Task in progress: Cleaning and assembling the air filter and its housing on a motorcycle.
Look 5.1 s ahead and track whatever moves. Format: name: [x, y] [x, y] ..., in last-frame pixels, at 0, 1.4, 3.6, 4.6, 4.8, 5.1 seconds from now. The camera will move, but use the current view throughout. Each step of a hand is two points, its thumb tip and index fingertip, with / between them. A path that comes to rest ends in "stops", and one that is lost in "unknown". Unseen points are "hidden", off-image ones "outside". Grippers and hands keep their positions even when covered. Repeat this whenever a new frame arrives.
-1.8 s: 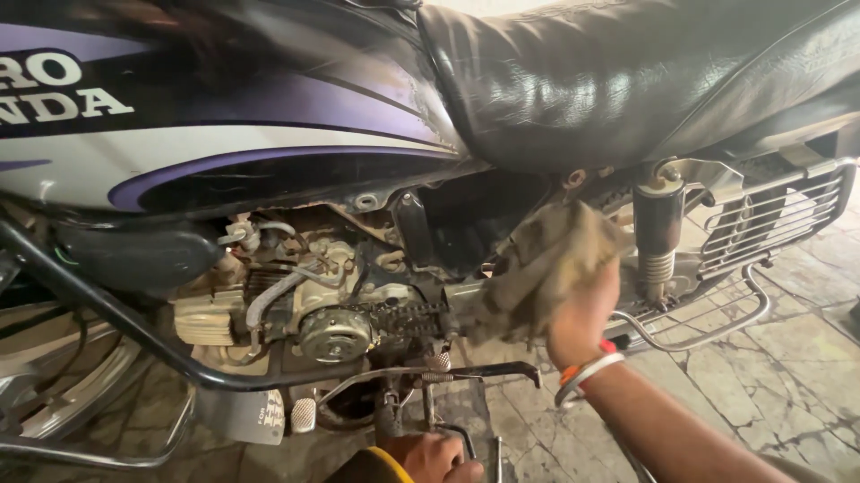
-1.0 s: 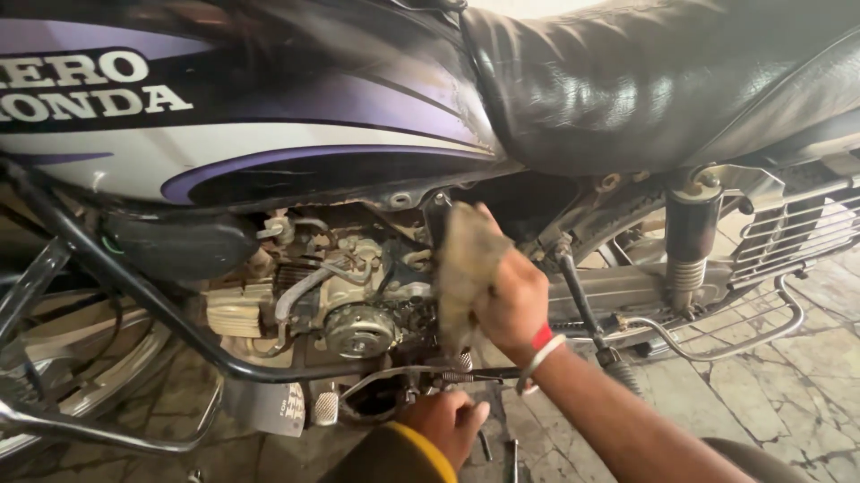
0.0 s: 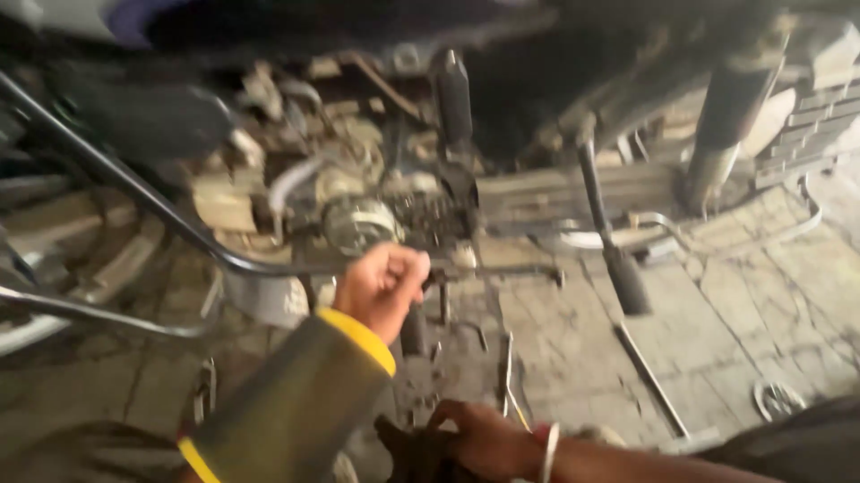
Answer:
dirty brown cloth rag: [419, 453] hidden [767, 455] [673, 167] [461, 238] [502, 231]
black plastic air filter cover: hidden hidden outside [396, 222] [442, 298] [453, 307]
grey and yellow foam air filter: [293, 402] outside hidden [247, 343] [316, 343] [325, 345]
left hand: [424, 266]/[421, 270] outside unknown

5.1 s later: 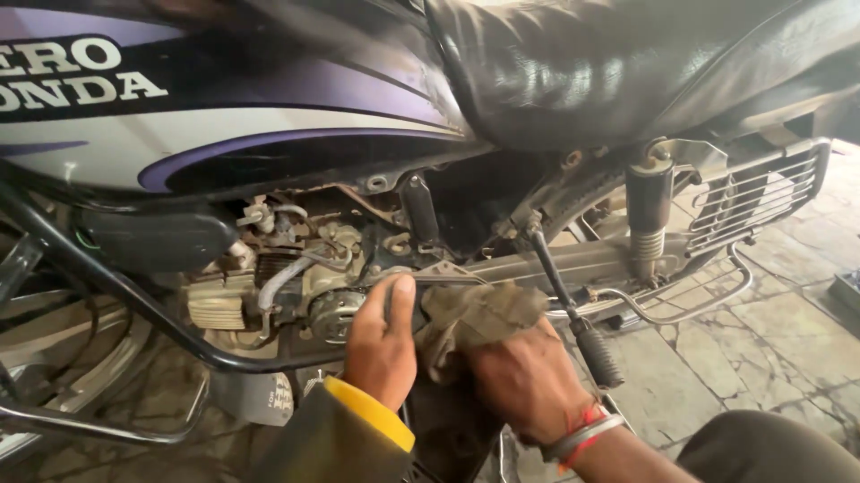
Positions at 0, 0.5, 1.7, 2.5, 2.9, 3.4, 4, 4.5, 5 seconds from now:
dirty brown cloth rag: [477, 319] [547, 339] [455, 363] [459, 314] [452, 348] [607, 255] [460, 348] [615, 270] [458, 384]
black plastic air filter cover: [443, 389] [407, 347] [458, 323] [402, 337] [452, 303] [405, 344] [412, 354] [392, 338] [401, 354]
grey and yellow foam air filter: [336, 436] [281, 445] [319, 465] [327, 462] [339, 464] [293, 456] [317, 456] [278, 456] [289, 468]
left hand: [405, 281]/[410, 278] [330, 264]/[334, 258] [362, 293]/[397, 275] [344, 293]/[374, 283] [361, 306]/[385, 296] [340, 271]/[347, 269] [385, 282]/[385, 277] [326, 260]/[325, 255] [363, 273]/[358, 265]
right hand: [477, 364]/[456, 337] [558, 302]/[535, 270] [382, 375]/[395, 423] [451, 327]/[432, 338] [404, 349]/[377, 361] [586, 253]/[563, 240] [459, 359]/[446, 319] [581, 311]/[578, 286] [483, 375]/[480, 351]

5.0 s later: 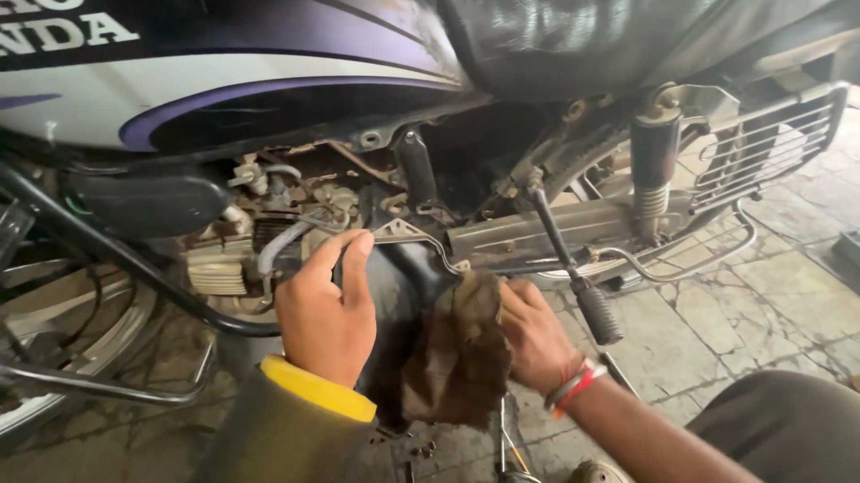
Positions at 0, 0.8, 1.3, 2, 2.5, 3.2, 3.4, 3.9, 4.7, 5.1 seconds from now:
dirty brown cloth rag: [460, 352] [603, 235] [464, 353] [601, 248] [438, 365] [415, 389] [411, 385] [492, 297] [382, 387] [381, 404]
black plastic air filter cover: [400, 319] [400, 312] [396, 309] [390, 300] [388, 298] [411, 307] [406, 305] [363, 297] [359, 265] [410, 281]
grey and yellow foam air filter: [289, 429] [287, 426] [275, 429] [267, 429] [272, 434] [267, 437] [268, 432] [244, 442] [255, 438] [279, 435]
left hand: [360, 237]/[356, 231] [351, 228]/[346, 223] [359, 238]/[353, 232] [337, 219]/[329, 214] [345, 229]/[338, 229] [381, 237]/[373, 232] [374, 239]/[368, 237] [309, 222]/[310, 218] [267, 225]/[272, 228] [326, 234]/[331, 233]
right hand: [485, 342]/[483, 319] [537, 290]/[538, 252] [458, 337]/[452, 327] [494, 315]/[495, 279] [440, 378]/[427, 335] [421, 375]/[406, 340] [399, 384]/[379, 354] [433, 353]/[418, 316] [379, 434]/[358, 363] [355, 413]/[370, 337]

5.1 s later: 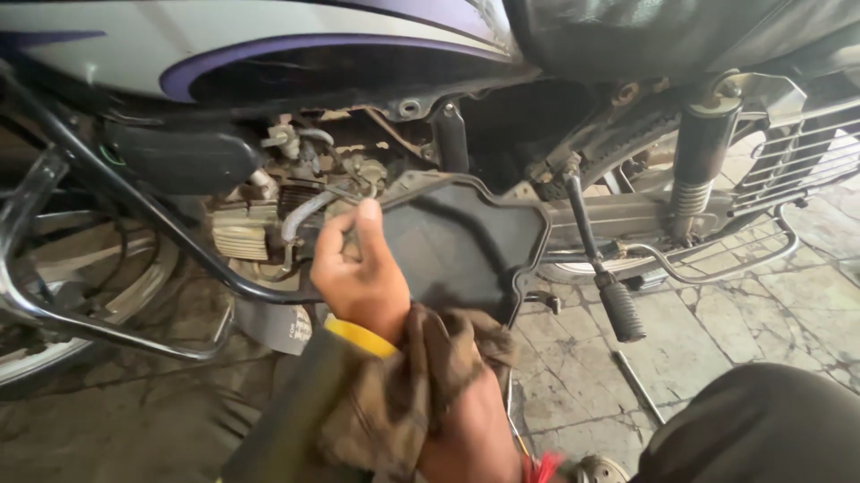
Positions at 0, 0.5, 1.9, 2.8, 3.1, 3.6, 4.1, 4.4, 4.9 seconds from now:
dirty brown cloth rag: [417, 382] [414, 378] [449, 346] [449, 394] [444, 391] [425, 411] [384, 407] [397, 413] [447, 403]
black plastic air filter cover: [450, 262] [415, 237] [403, 249] [410, 271] [406, 271] [408, 279] [414, 274] [424, 275] [416, 272]
grey and yellow foam air filter: [309, 402] [294, 396] [284, 396] [274, 390] [275, 395] [278, 396] [279, 396] [293, 392] [289, 391]
left hand: [370, 205]/[373, 206] [330, 186]/[331, 190] [322, 171]/[323, 178] [328, 187]/[333, 205] [332, 189]/[337, 208] [336, 192]/[339, 212] [363, 193]/[362, 207] [368, 195]/[363, 209] [347, 191]/[346, 207]
right hand: [388, 389]/[410, 313] [413, 403]/[401, 338] [495, 365]/[481, 356] [481, 410]/[448, 393] [479, 412]/[443, 385] [443, 431]/[428, 408] [407, 442]/[396, 405] [422, 410]/[415, 379] [450, 432]/[461, 410]

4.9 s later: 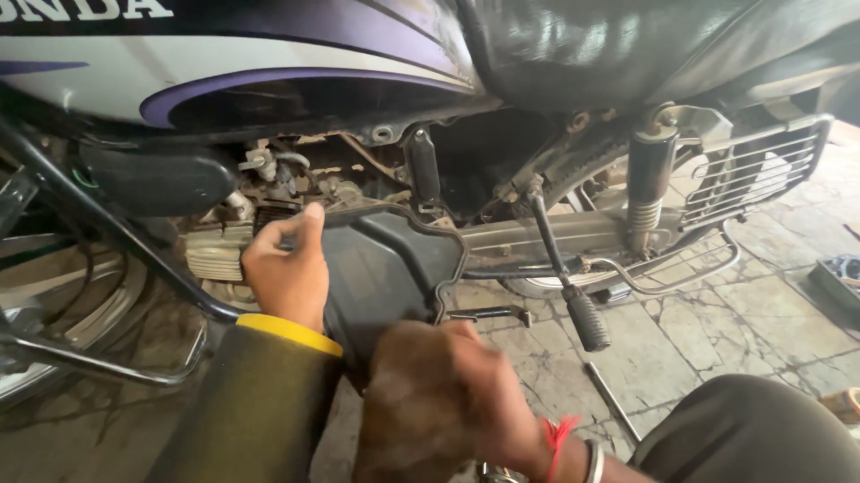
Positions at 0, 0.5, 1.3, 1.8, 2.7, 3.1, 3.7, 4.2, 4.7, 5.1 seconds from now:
dirty brown cloth rag: [417, 402] [409, 435] [512, 265] [516, 271] [502, 255] [538, 236] [473, 320] [541, 261] [449, 293] [421, 342]
black plastic air filter cover: [386, 282] [370, 312] [408, 282] [475, 300] [421, 321] [527, 358] [533, 346] [538, 335] [449, 236] [415, 227]
grey and yellow foam air filter: [262, 402] [241, 424] [276, 415] [313, 482] [314, 472] outside outside outside [307, 466] [274, 445]
left hand: [317, 206]/[316, 222] [324, 219]/[321, 233] [343, 204]/[346, 243] [402, 217]/[391, 290] [342, 224]/[389, 265] [448, 270]/[428, 334] [434, 291]/[447, 309] [452, 281]/[437, 343] [346, 213]/[397, 253] [277, 219]/[337, 234]
right hand: [420, 430]/[430, 409] [436, 437]/[439, 377] [538, 270]/[539, 241] [492, 247]/[519, 213] [542, 277]/[537, 229] [533, 259]/[547, 242] [415, 349]/[417, 305] [496, 290]/[528, 238] [445, 331]/[455, 308] [411, 351]/[422, 337]

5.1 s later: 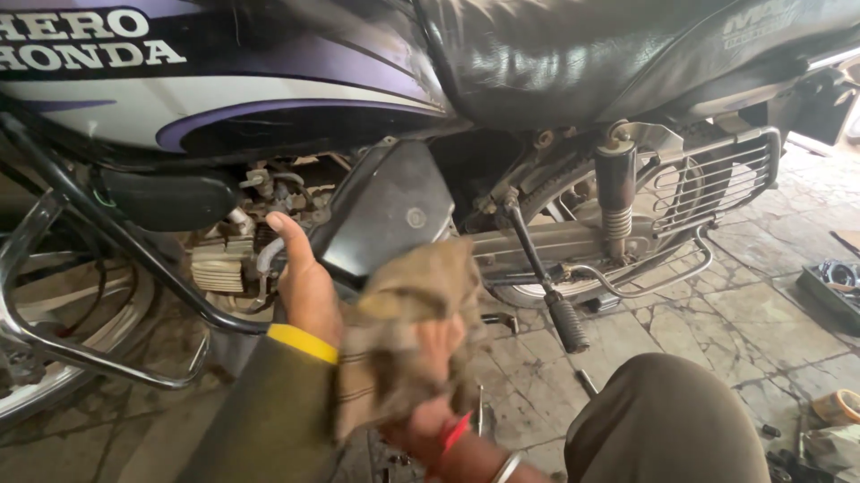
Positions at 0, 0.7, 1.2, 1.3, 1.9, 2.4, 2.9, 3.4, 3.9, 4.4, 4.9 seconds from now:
dirty brown cloth rag: [406, 329] [562, 285] hidden hidden hidden hidden hidden hidden hidden hidden hidden
black plastic air filter cover: [387, 217] [438, 292] [370, 249] [375, 266] [356, 364] outside outside stops
grey and yellow foam air filter: [275, 409] [306, 423] [246, 409] [234, 416] outside outside outside outside [257, 466] [346, 409] [379, 373]
left hand: [277, 217]/[329, 233] [340, 246]/[377, 287] [259, 217]/[289, 263] [278, 214]/[288, 271] [423, 366]/[391, 404] [408, 392]/[381, 404] [363, 453]/[361, 450] [311, 405]/[327, 400] [350, 414]/[361, 407] unknown
right hand: [396, 336]/[406, 324] [531, 253]/[514, 246] unknown

